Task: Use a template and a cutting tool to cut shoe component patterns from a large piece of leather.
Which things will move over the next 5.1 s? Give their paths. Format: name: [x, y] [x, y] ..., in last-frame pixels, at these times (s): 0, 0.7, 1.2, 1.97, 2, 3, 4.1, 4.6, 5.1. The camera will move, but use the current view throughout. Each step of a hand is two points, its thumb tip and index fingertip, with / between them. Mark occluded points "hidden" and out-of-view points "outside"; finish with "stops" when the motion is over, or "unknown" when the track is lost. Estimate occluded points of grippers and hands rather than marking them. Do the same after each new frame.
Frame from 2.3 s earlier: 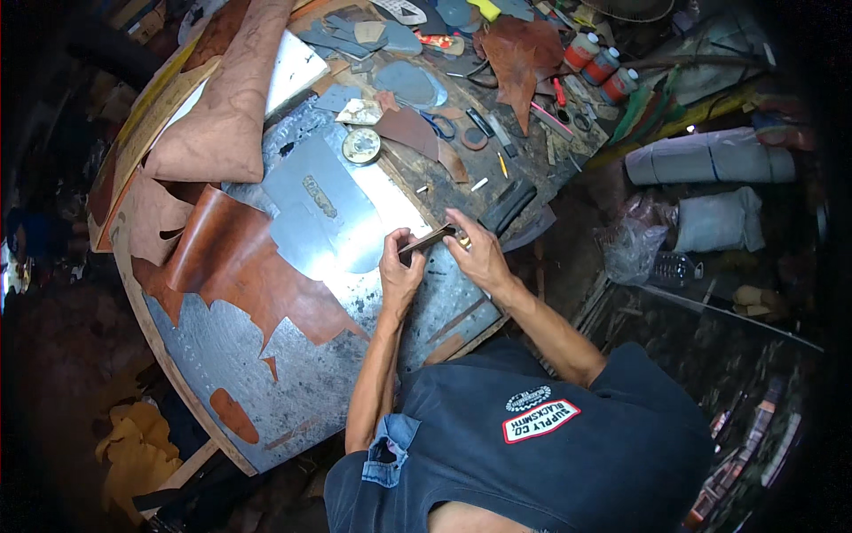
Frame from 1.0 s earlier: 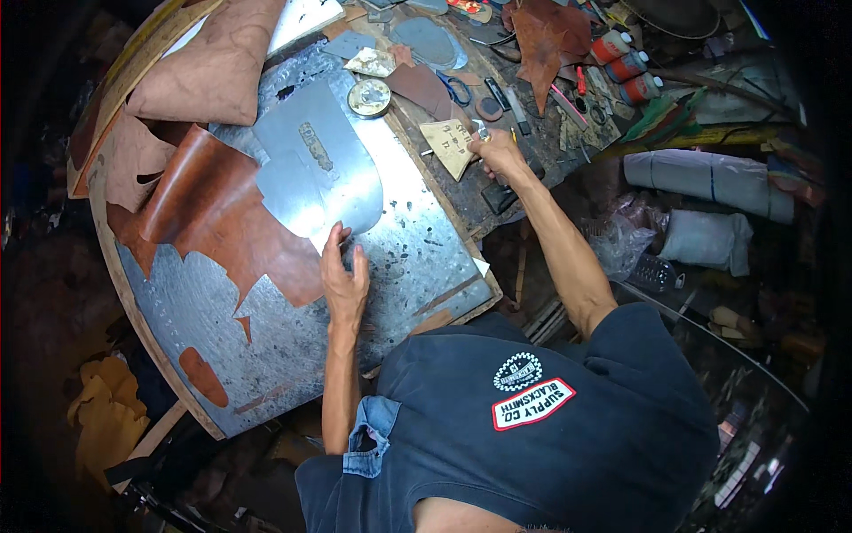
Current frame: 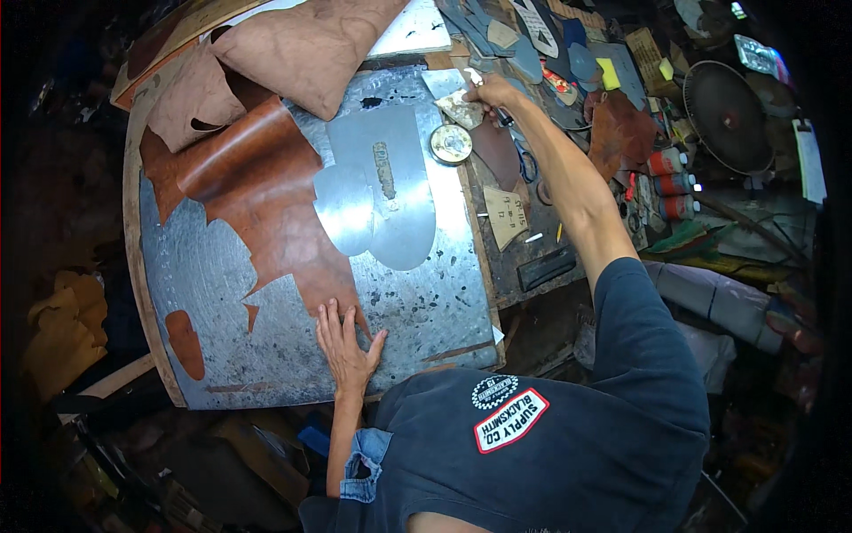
cutting knife with brass collar: [503, 115] [480, 73] [471, 69] [366, 282] [365, 285] hidden [397, 375] [505, 249] [546, 207]
large brown leather sheet: [260, 193] [260, 193] [260, 193] [280, 225] [279, 225] [285, 257] [294, 252] [259, 236] [259, 236]
worn whitish metal template: [461, 108] [449, 79] [456, 67] [453, 76] stops
left hand: [382, 332]/[351, 308] [381, 332]/[353, 306] [375, 323]/[349, 304] [296, 293]/[292, 283] [295, 292]/[292, 281] [208, 226]/[215, 219] [239, 181]/[211, 171] [392, 386]/[388, 352] [353, 383]/[330, 359]
right hand: [462, 95]/[472, 93] [464, 83]/[477, 71] [456, 84]/[476, 69] [370, 287]/[366, 256] [368, 289]/[366, 259] [383, 328]/[398, 301] [379, 373]/[385, 369] [488, 256]/[507, 249] [520, 215]/[534, 211]

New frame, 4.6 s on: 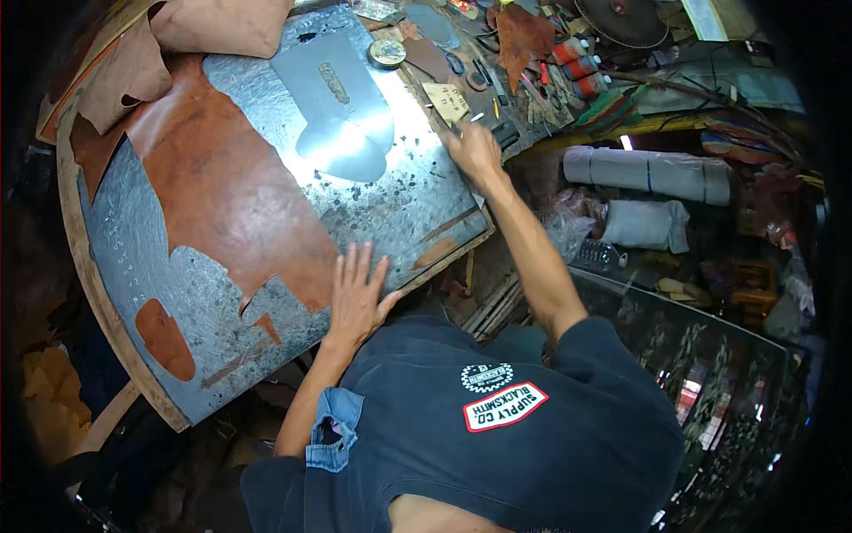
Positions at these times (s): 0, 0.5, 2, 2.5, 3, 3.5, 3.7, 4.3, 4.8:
cutting knife with brass collar: [455, 129] [477, 96] [470, 105] [471, 111] [479, 98] [502, 101] [517, 107] [366, 250] [361, 262]
small tan and silver template: [446, 101] [446, 101] [445, 105] [446, 107] [448, 99] [472, 98] [476, 86] [293, 294] [300, 295]
large brown leather sheet: [220, 180] [220, 180] [230, 214] [215, 205] [228, 217] stops
left hand: [397, 291]/[380, 255] [356, 307]/[325, 288] [247, 312]/[235, 302] [311, 271]/[278, 248] [312, 293]/[272, 268] [294, 310]/[261, 291] [292, 311]/[259, 295] [325, 295]/[285, 274] [322, 299]/[290, 274]
right hand: [443, 138]/[457, 131] [456, 108]/[467, 104] [468, 115]/[458, 92] [475, 123]/[459, 94] [476, 110]/[475, 103] [489, 104]/[499, 104] [491, 105]/[492, 109] [354, 265]/[343, 246] [359, 275]/[339, 249]

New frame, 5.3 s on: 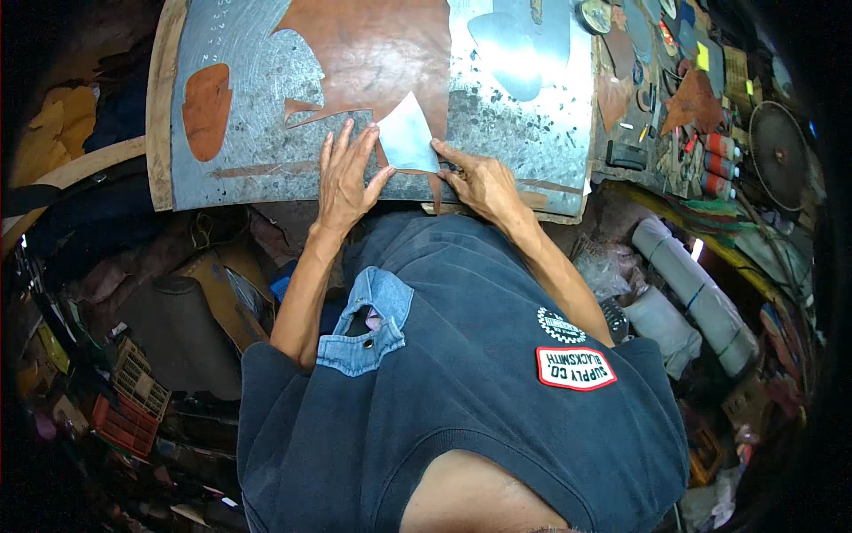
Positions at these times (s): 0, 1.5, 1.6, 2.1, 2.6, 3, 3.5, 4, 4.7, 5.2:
cutting knife with brass collar: [450, 168] [399, 142] [396, 144] [395, 143] [406, 174] [415, 183] [408, 177] [435, 170] [480, 133] [401, 107]
left hand: [390, 168]/[376, 127] [458, 143]/[439, 128] [460, 144]/[442, 128] [472, 149]/[453, 127] unknown
right hand: [443, 173]/[437, 141] [403, 154]/[403, 135] [400, 151]/[397, 130] [397, 145]/[394, 125] [412, 184]/[410, 163] [414, 189]/[416, 171] [414, 186]/[411, 169] [449, 173]/[435, 162] [473, 140]/[464, 125] [404, 110]/[392, 101]

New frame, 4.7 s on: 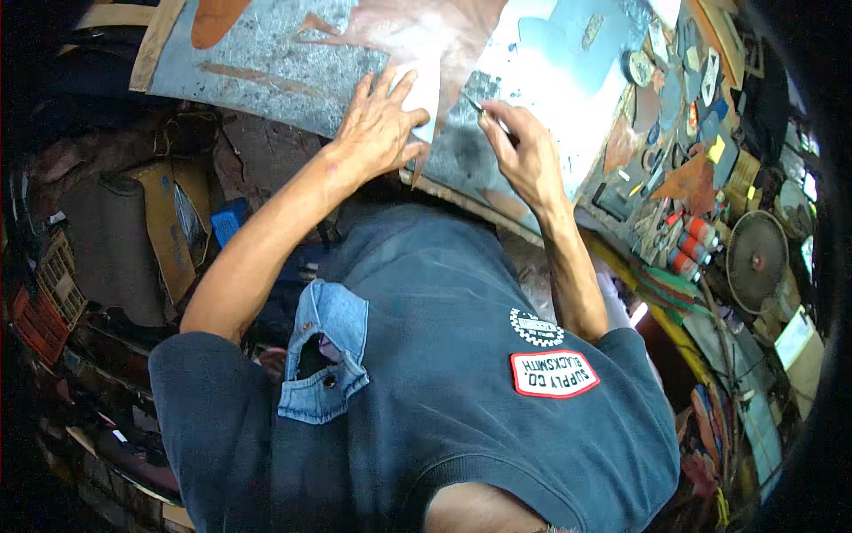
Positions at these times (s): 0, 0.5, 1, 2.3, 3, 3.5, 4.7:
cutting knife with brass collar: [494, 120] [425, 66] [418, 67] [456, 79] [445, 85] [430, 174] [610, 204]
small tan and silver template: [423, 96] [423, 96] [423, 96] [423, 96] [423, 96] [423, 96] [590, 183]
thin leather offcut strip: hidden hidden hidden hidden hidden [422, 157] [423, 206]
left hand: [420, 142]/[419, 117] [426, 137]/[420, 122] [427, 137]/[421, 123] [419, 135]/[430, 89] [415, 131]/[434, 78] [425, 130]/[432, 77] [405, 199]/[425, 176]
right hand: [484, 124]/[481, 107] [427, 69]/[418, 57] [425, 72]/[413, 58] [456, 83]/[459, 66] [448, 89]/[454, 75] [429, 175]/[437, 165] [599, 199]/[602, 193]

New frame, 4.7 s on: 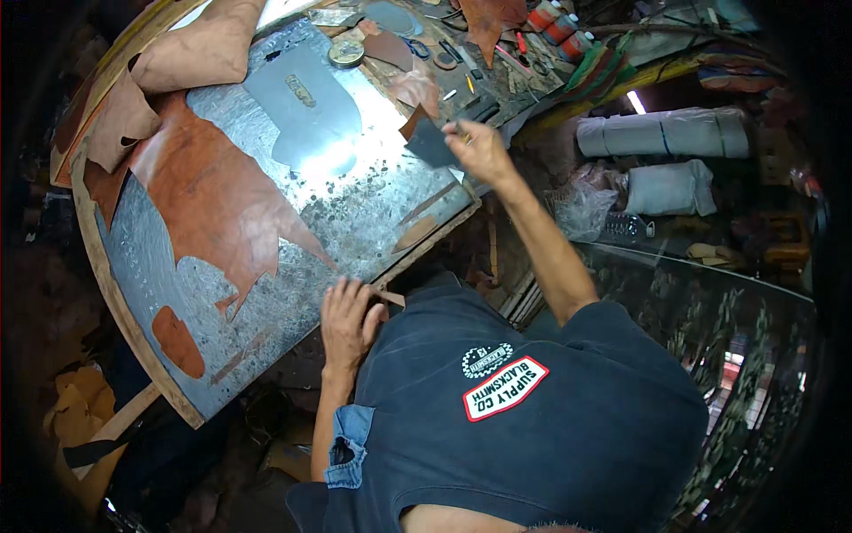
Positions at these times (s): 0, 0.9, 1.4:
cutting knife with brass collar: [457, 128] [346, 217] [342, 229]
small tan and silver template: [431, 143] [384, 84] [384, 84]
large brown leather sheet: [206, 193] [206, 193] [186, 219]
small brown leather cutout: [413, 125] [404, 97] [404, 97]
thin leather offcut strip: [389, 296] [378, 279] [378, 279]
left hand: [377, 306]/[366, 284] [469, 182]/[511, 208] [204, 480]/[279, 481]
right hand: [447, 139]/[446, 132] [338, 224]/[326, 219] [307, 212]/[313, 208]

